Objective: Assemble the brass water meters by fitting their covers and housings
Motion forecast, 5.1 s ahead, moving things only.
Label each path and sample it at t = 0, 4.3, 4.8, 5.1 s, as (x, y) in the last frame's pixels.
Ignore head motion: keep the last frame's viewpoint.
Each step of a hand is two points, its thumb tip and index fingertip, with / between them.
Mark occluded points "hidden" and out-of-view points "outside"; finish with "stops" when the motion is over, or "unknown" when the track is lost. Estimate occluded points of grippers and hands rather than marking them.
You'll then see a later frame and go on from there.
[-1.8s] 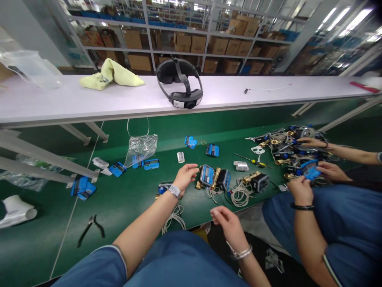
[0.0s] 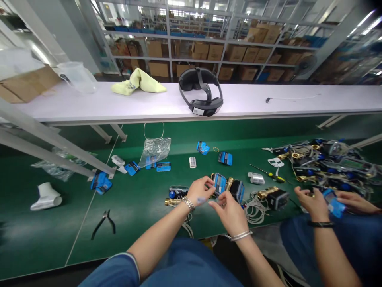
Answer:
blue meter faceplate: (164, 167) hidden (264, 219) (238, 201)

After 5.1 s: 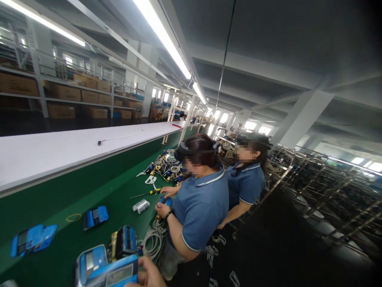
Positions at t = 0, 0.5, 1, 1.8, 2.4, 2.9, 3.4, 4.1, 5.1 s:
blue meter faceplate: (113, 274) (121, 252) outside outside outside outside outside outside outside
right hand: outside/(129, 266) (124, 256)/(130, 249) outside outside unknown

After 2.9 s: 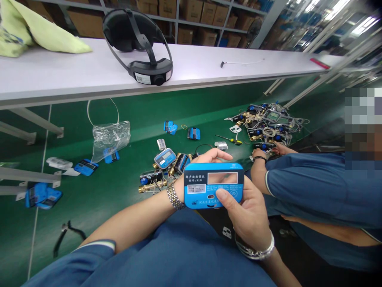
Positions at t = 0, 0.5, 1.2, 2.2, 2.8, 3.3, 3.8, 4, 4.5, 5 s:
blue meter faceplate: (214, 186) (214, 185) (212, 186) (213, 186) (208, 182) (208, 182) (222, 184) (224, 188) (210, 192) (210, 191)
small barcode sticker: (196, 189) (196, 189) (195, 189) (196, 190) (197, 186) (195, 188) (224, 170) (226, 174) (211, 179) (211, 177)
left hand: (239, 173)/(230, 159) (238, 173)/(232, 160) (235, 171)/(231, 161) (240, 179)/(234, 169) (232, 178)/(229, 166) unknown
right hand: (217, 192)/(217, 178) (217, 191)/(218, 176) (216, 192)/(217, 183) (213, 192)/(215, 176) (213, 193)/(241, 163) (205, 204)/(195, 195) (231, 168)/(229, 177) (235, 170)/(235, 182) (219, 176)/(220, 187) (219, 174)/(220, 186)

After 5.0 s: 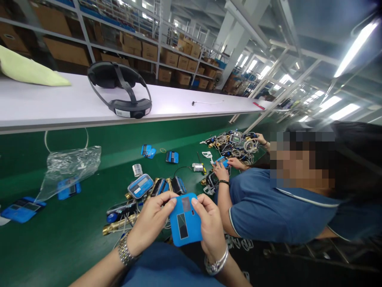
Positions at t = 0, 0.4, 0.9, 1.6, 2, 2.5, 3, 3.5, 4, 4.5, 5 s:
open brass water meter with cable: (121, 215) (121, 215) (121, 215) (121, 215) (121, 215) (121, 215) (121, 215) (121, 215) (122, 221) (122, 226) (124, 230)
blue meter faceplate: (186, 219) (184, 220) (184, 221) (201, 210) (194, 205) (192, 203) (191, 204) (182, 214) (179, 229) (170, 231) (156, 251)
small barcode sticker: (186, 204) (185, 205) (184, 205) (189, 210) (182, 208) (179, 206) (180, 205) (172, 216) (169, 230) (160, 232) (147, 257)
left hand: (179, 200)/(181, 207) (178, 202)/(176, 212) (175, 200)/(175, 204) (184, 207)/(179, 216) (175, 205)/(169, 214) (173, 203)/(168, 210) (172, 201)/(169, 211) (148, 219)/(148, 219) unknown
right hand: (193, 200)/(195, 211) (192, 200)/(194, 211) (190, 200)/(194, 212) (192, 222)/(192, 230) (189, 231)/(206, 208) (204, 204)/(203, 203) (200, 206)/(200, 207) (192, 219)/(193, 212) (189, 235)/(192, 237) (178, 239)/(183, 242) (166, 249)/(170, 247)

